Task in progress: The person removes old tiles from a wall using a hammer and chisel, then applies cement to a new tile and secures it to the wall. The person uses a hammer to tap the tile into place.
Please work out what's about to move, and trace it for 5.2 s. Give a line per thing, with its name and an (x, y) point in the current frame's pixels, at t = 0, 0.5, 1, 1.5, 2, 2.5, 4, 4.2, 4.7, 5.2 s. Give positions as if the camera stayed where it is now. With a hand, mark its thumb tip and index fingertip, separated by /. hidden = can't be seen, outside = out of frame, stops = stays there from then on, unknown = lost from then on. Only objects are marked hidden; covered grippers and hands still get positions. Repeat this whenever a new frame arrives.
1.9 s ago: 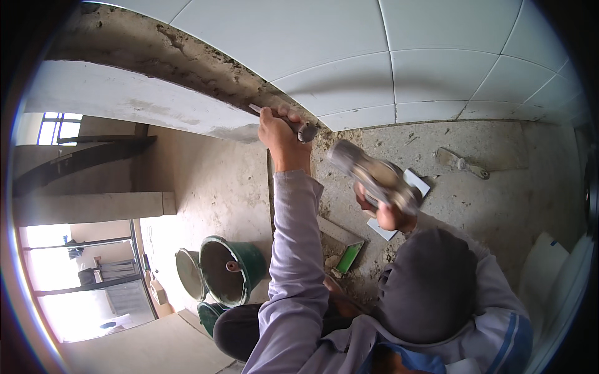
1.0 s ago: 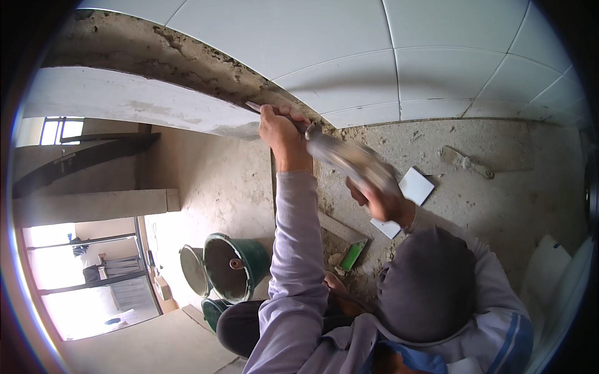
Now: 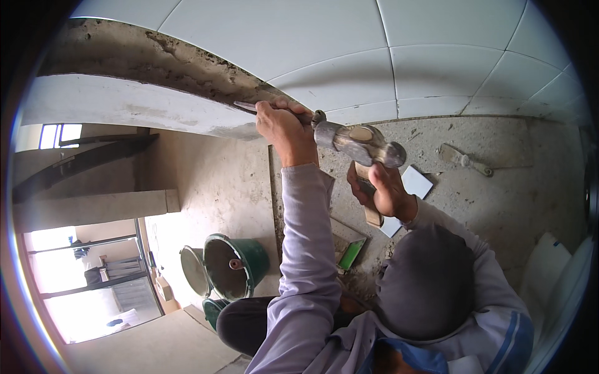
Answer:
ball-peen hammer with wooden handle: (363, 155) (354, 166) (393, 167) (393, 165) (374, 175) (389, 170) (401, 165) (399, 167) (402, 180) (391, 170)
steel chisel: (279, 112) (275, 124) (294, 148) (295, 128) (295, 134) (297, 124) (305, 124) (304, 123) (308, 135) (310, 132)
left hand: (265, 101)/(278, 102) (262, 106)/(271, 110) (285, 130)/(295, 138) (282, 114)/(294, 120) (285, 115)/(293, 122) (284, 113)/(298, 117) (294, 112)/(301, 115) (294, 112)/(302, 113) (300, 120)/(309, 126) (299, 121)/(310, 125)
right hand: (380, 180)/(354, 165) (355, 199)/(354, 192) (400, 181)/(377, 182) (402, 179)/(376, 180) (376, 194)/(362, 185) (399, 183)/(373, 180) (414, 176)/(383, 184) (413, 181)/(384, 184) (407, 195)/(382, 191) (400, 179)/(379, 186)

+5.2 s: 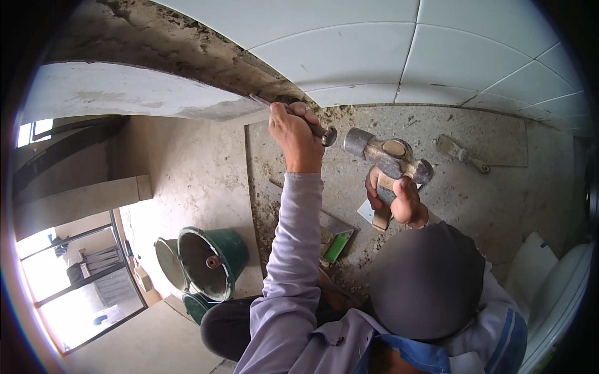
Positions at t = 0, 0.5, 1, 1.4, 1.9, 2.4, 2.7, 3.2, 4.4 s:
ball-peen hammer with wooden handle: (388, 166) (365, 155) (386, 173) (390, 199) (448, 193) (471, 200) (461, 210) stops
steel chisel: (292, 117) (290, 114) (286, 131) (278, 124) (312, 172) (320, 182) (313, 198) stops
white ceramic tile with terracotta back: (378, 206) (378, 206) (378, 206) (378, 206) (378, 206) (378, 206) (386, 206) (268, 165) (257, 89)
left hand: (280, 104)/(293, 109) (277, 99)/(286, 103) (278, 113)/(294, 124) (266, 103)/(276, 110) (322, 168)/(314, 168) (345, 189)/(331, 187) (372, 197)/(359, 206) (327, 134)/(333, 136) (287, 74)/(284, 85)
right hand: (400, 180)/(373, 184) (381, 174)/(360, 180) (387, 187)/(374, 192) (359, 191)/(366, 185) (446, 201)/(459, 201) (461, 197)/(474, 192) (417, 169)/(424, 163) (309, 105)/(323, 103) (227, 43)/(225, 43)

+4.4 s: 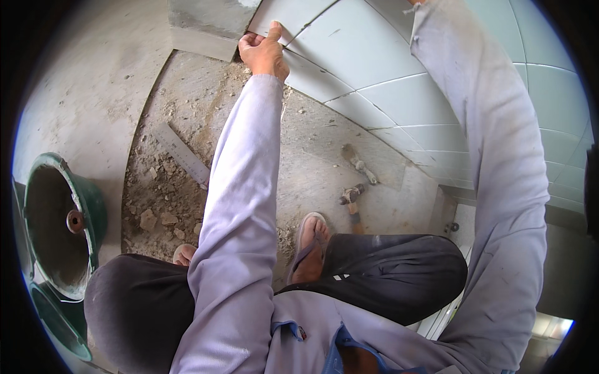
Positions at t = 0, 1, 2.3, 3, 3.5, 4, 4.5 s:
white ceramic tile with terracotta back: (285, 13) (283, 13) (298, 8) (283, 12) stops
left hand: (278, 25)/(251, 34) (274, 38)/(256, 41) (282, 37)/(267, 41) (269, 39)/(264, 40) stops

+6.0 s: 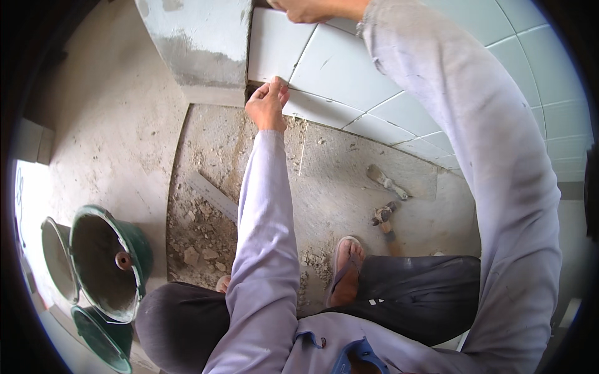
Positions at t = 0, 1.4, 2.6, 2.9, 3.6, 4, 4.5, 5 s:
white ceramic tile with terracotta back: (279, 46) hidden (88, 307) (92, 299) (95, 297) (95, 299) (86, 287) (97, 283)
trowel with orange handle: (122, 261) (122, 261) (122, 261) (122, 261) (122, 261) (157, 222) (109, 206) (134, 205)
right hand: (290, 2)/(288, 1) (120, 156)/(138, 158) (234, 144)/(237, 132) (266, 123)/(255, 107) (241, 173)/(236, 167) (173, 218)/(168, 208) (145, 180)/(141, 174) (171, 217)/(172, 204)

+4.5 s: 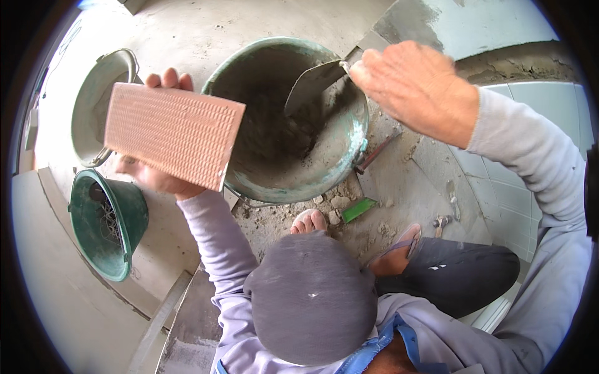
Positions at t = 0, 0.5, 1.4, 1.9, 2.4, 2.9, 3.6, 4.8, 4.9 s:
white ceramic tile with terracotta back: (173, 134) (183, 141) (192, 140) (197, 142) (193, 147) (201, 145) (206, 144) (199, 142) (205, 136)
trowel with orange handle: (343, 68) (338, 88) (333, 124) (342, 96) (353, 97) (357, 147) (361, 113) (297, 87) (303, 109)
left hand: (108, 180)/(140, 85) (136, 208)/(150, 119) (143, 192)/(163, 117) (147, 195)/(169, 115) (139, 202)/(165, 115) (142, 205)/(177, 112) (150, 195)/(180, 112) (139, 189)/(183, 113) (141, 180)/(186, 102)
right hand: (383, 81)/(382, 74) (354, 125)/(357, 115) (349, 153)/(349, 141) (362, 126)/(361, 111) (379, 133)/(385, 123) (372, 174)/(377, 165) (382, 125)/(398, 124) (337, 116)/(338, 106) (346, 140)/(346, 128)

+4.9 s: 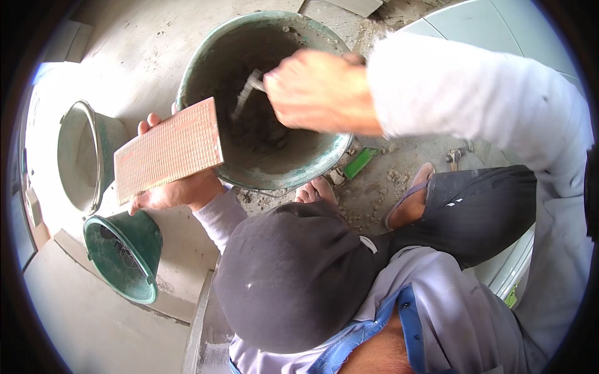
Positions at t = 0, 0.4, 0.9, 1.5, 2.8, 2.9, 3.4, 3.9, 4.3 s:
white ceramic tile with terracotta back: (169, 151) (146, 183) (177, 172) (166, 161) hidden hidden hidden hidden hidden
green bucket of mortar: (266, 101) (266, 101) (268, 108) (269, 105) (226, 190) (200, 177) (449, 15) hidden hidden
trowel with orange handle: (258, 83) (340, 95) (330, 109) stops
left hand: (132, 213)/(141, 127) (114, 210)/(119, 156) (159, 177)/(171, 168) (171, 172)/(182, 177) (133, 305)/(126, 235) (93, 307)/(87, 234) unknown
right hand: (312, 100)/(308, 87) (365, 107)/(371, 99) (356, 71)/(357, 84) (362, 77)/(350, 91) (481, 363)/(473, 359) (473, 359)/(464, 351) (464, 363)/(454, 367) (481, 346)/(477, 348) (512, 320)/(508, 314)

